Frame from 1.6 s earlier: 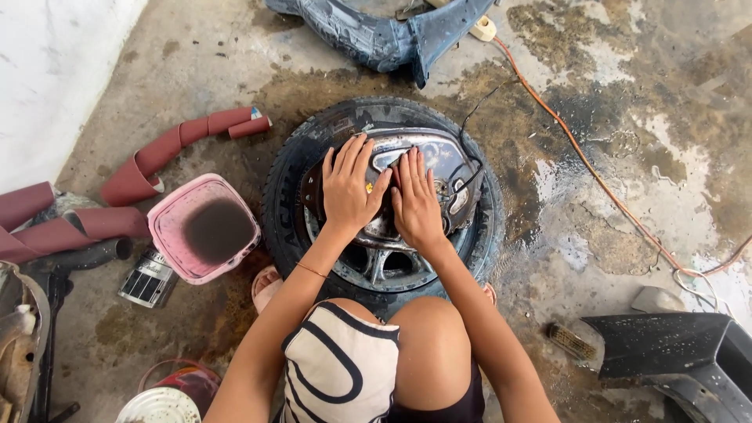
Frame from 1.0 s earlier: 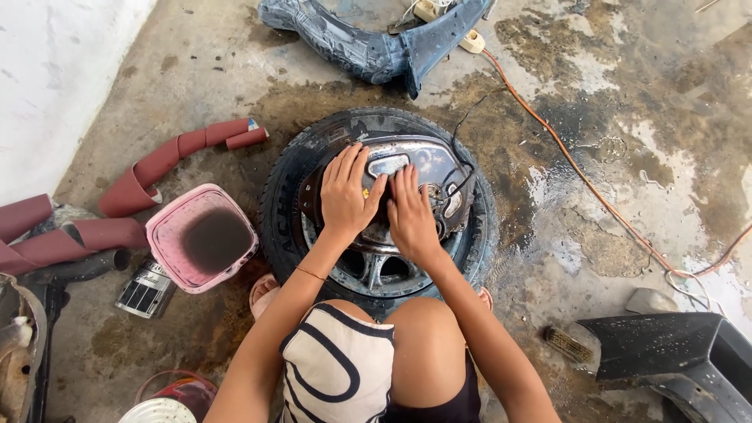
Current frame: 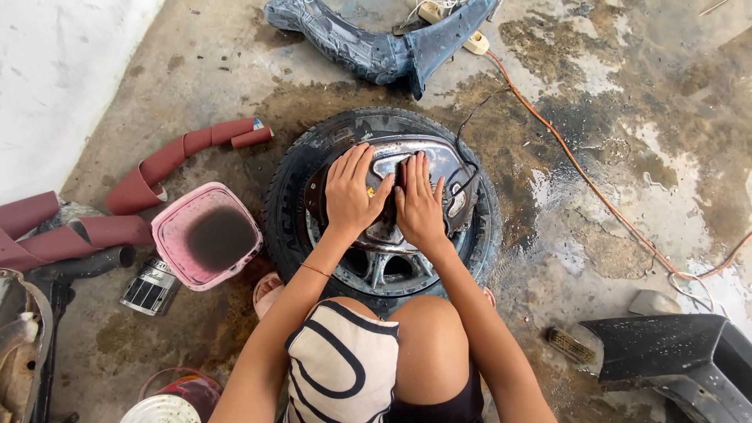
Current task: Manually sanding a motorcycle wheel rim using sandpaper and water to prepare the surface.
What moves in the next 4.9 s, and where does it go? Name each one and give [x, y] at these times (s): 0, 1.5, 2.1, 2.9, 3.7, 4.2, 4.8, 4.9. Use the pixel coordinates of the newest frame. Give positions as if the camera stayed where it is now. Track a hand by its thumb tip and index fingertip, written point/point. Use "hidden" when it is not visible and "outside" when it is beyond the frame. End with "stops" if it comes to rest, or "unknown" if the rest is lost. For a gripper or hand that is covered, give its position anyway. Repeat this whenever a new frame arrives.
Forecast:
small folded piece of dark red sandpaper: [403, 175] [395, 170] [378, 172] [378, 170] [378, 176] [389, 190] [391, 179] [386, 175]
left hand: [395, 175]/[373, 149] [400, 186]/[367, 145] [398, 186]/[365, 146] [400, 192]/[371, 153] [392, 187]/[368, 159] stops
right hand: [397, 188]/[411, 156] [395, 188]/[397, 154] [381, 202]/[379, 167] [383, 190]/[375, 156] [386, 196]/[378, 164] [397, 216]/[386, 185] [398, 200]/[396, 168] [394, 193]/[390, 160]

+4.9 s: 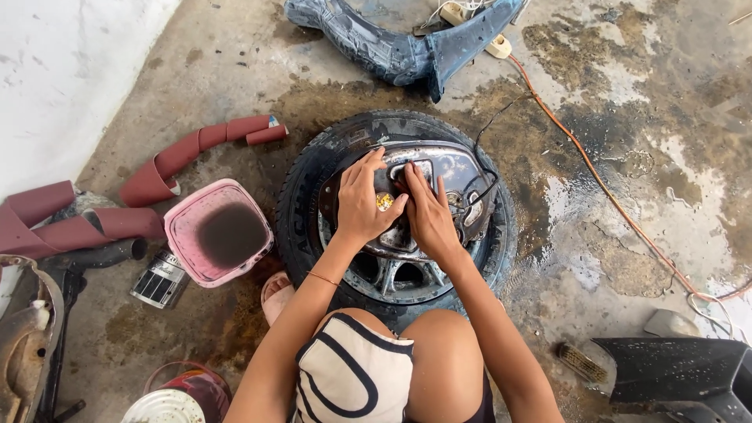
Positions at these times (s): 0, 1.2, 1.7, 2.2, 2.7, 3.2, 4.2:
small folded piece of dark red sandpaper: [402, 181] [398, 170] [407, 183] [413, 211] [420, 204] [422, 192] [420, 207]
right hand: [410, 199]/[408, 166] [411, 183]/[408, 169] [414, 194]/[409, 178] [418, 226]/[413, 207] [423, 214]/[421, 197] [427, 200]/[424, 185] [402, 232]/[418, 199]

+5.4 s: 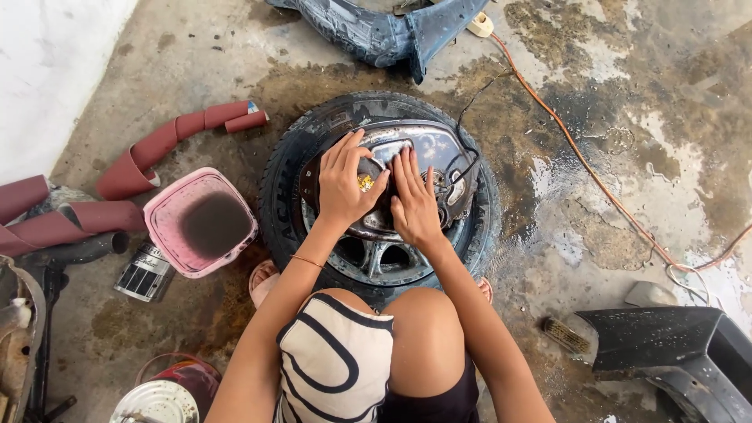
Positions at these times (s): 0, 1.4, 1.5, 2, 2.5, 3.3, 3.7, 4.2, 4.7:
small folded piece of dark red sandpaper: [396, 172] [396, 187] [399, 177] hidden hidden [406, 160] [384, 162] [405, 154] [407, 159]
right hand: [393, 198]/[395, 156] [388, 209]/[399, 167] [390, 198]/[404, 157] [382, 209]/[394, 169] [374, 207]/[382, 168] [399, 177]/[411, 141] [388, 183]/[391, 144] [398, 171]/[406, 136] [399, 173]/[411, 139]

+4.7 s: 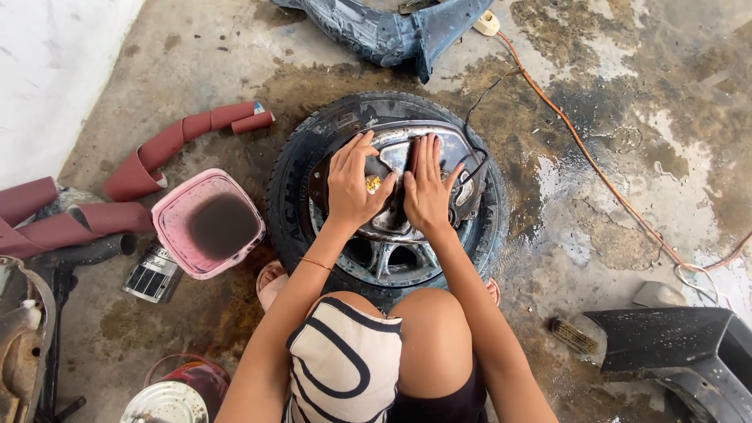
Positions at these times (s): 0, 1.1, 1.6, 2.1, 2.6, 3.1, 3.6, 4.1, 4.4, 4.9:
small folded piece of dark red sandpaper: [414, 157] [400, 178] [407, 173] [400, 197] [410, 222] [403, 194] [396, 183] [380, 169] [399, 193] [387, 176]
left hand: [398, 173]/[378, 155] [400, 172]/[378, 155] [398, 171]/[378, 155] [399, 171]/[378, 155] [398, 171]/[377, 154] [397, 170]/[377, 154] [399, 177]/[376, 153] [403, 183]/[373, 148] [399, 173]/[374, 146] [391, 163]/[372, 140]
right hand: [405, 172]/[417, 137] [393, 194]/[403, 158] [393, 191]/[414, 155] [377, 222]/[405, 176] [384, 248]/[411, 200] [383, 223]/[400, 167] [385, 216]/[388, 158] [370, 208]/[372, 148] [383, 223]/[391, 168] [370, 212]/[381, 154]

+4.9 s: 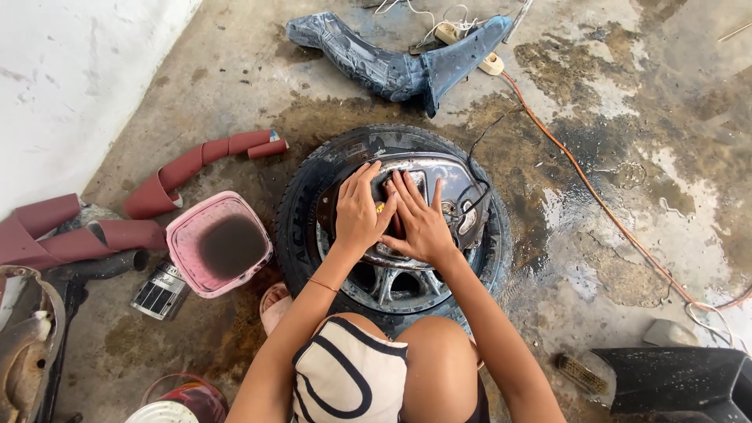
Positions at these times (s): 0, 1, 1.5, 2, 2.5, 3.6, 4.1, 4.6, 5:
small folded piece of dark red sandpaper: [394, 203] [401, 220] [403, 188] [402, 231] [410, 185] [405, 224] [425, 173] [406, 210] [405, 189]
right hand: [376, 238]/[388, 182] [382, 248]/[396, 196] [382, 215]/[402, 164] [380, 259]/[399, 209] [388, 206]/[412, 162] [384, 247]/[406, 203] [400, 185]/[429, 149] [386, 223]/[412, 185] [384, 208]/[409, 168]

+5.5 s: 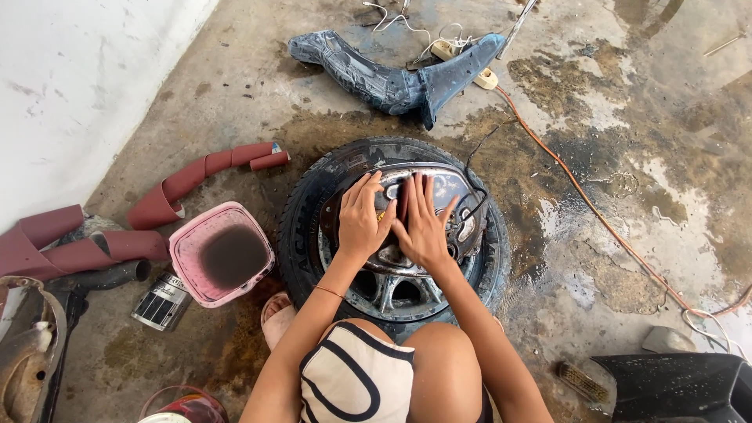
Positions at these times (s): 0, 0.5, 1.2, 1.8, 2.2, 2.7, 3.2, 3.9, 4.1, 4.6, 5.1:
small folded piece of dark red sandpaper: [407, 199] [404, 230] [408, 241] [410, 239] [397, 208] [408, 254] [399, 230] [404, 207] [405, 238] [408, 207] [417, 188]
right hand: [388, 219]/[409, 179] [389, 249]/[407, 207] [393, 264]/[406, 221] [397, 266]/[407, 220] [381, 244]/[395, 189] [391, 284]/[407, 235] [376, 266]/[396, 208] [400, 222]/[408, 190] [401, 251]/[403, 220] [395, 221]/[413, 190] [398, 199]/[425, 169]

